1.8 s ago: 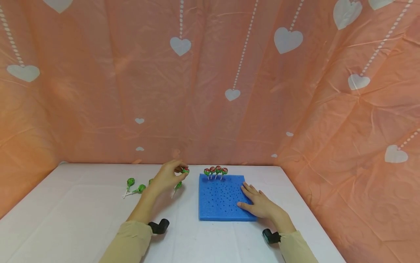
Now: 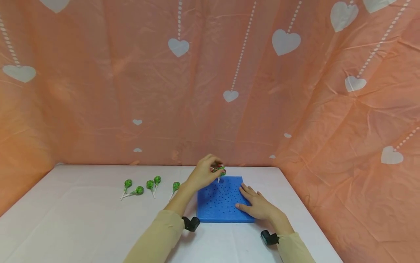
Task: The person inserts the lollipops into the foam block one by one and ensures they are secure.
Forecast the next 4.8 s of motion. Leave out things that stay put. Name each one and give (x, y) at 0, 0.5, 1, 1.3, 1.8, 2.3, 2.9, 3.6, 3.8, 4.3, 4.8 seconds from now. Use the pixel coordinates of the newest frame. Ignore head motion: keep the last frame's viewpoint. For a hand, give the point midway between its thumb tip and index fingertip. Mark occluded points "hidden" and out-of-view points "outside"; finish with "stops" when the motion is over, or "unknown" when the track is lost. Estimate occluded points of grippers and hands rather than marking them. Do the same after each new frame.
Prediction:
green and red lollipop: (221, 167) (226, 165) (230, 166) (230, 167) (228, 169) (228, 169) (228, 171) stops
left hand: (221, 168) (227, 165) (230, 167) (230, 168) (228, 170) (228, 170) (228, 173) (224, 169) (218, 167) (193, 164) (175, 170)

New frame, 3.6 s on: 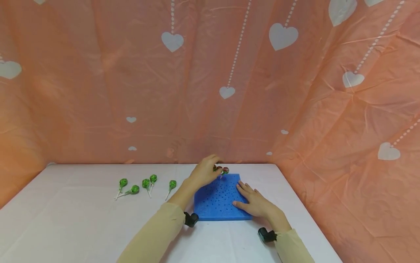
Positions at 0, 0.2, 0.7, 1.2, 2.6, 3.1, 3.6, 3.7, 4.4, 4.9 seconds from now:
green and red lollipop: (173, 184) (173, 184) (173, 184) (173, 184) (173, 184) (176, 180) (183, 174) (184, 174) (196, 175) (202, 175)
left hand: (221, 166) (214, 165) (190, 162) (171, 168) (173, 185) (176, 181) (181, 175) (182, 175) (194, 176) (200, 176)

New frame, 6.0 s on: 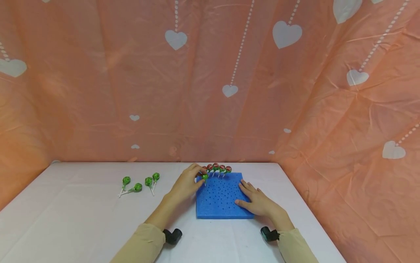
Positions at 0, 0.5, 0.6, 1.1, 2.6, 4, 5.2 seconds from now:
green and red lollipop: (156, 176) (156, 176) (156, 176) (156, 176) (156, 175) (167, 165) (196, 165)
left hand: (203, 178) (203, 176) (203, 176) (191, 168) (155, 173) (165, 165) (195, 165)

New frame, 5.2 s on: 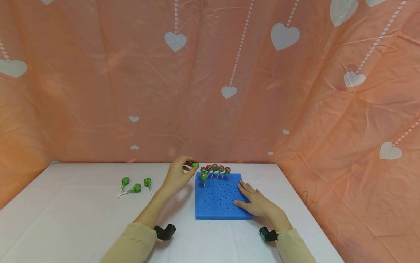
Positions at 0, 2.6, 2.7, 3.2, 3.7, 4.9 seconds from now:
green and red lollipop: (195, 165) (209, 175) stops
left hand: (194, 165) (208, 178) (208, 178) (206, 176) (192, 164) (148, 176)

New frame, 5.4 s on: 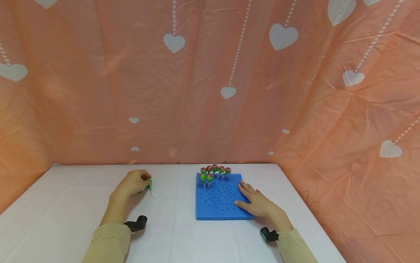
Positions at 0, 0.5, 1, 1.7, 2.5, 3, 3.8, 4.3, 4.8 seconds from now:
green and red lollipop: (148, 182) (148, 182) (150, 179) (165, 170) (188, 164) (199, 163) (216, 169) (216, 172) (216, 175)
left hand: (147, 181) (147, 181) (149, 178) (164, 169) (186, 165) (198, 164) (215, 169) (215, 173) (215, 177)

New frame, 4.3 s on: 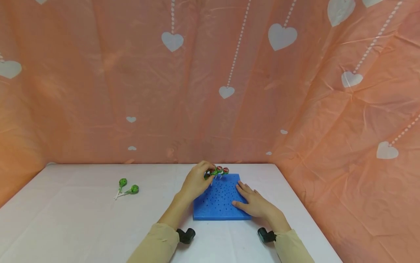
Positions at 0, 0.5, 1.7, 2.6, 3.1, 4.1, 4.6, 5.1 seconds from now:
left hand: (213, 173) (213, 177) (210, 176) (166, 165) (133, 163) (122, 179) stops

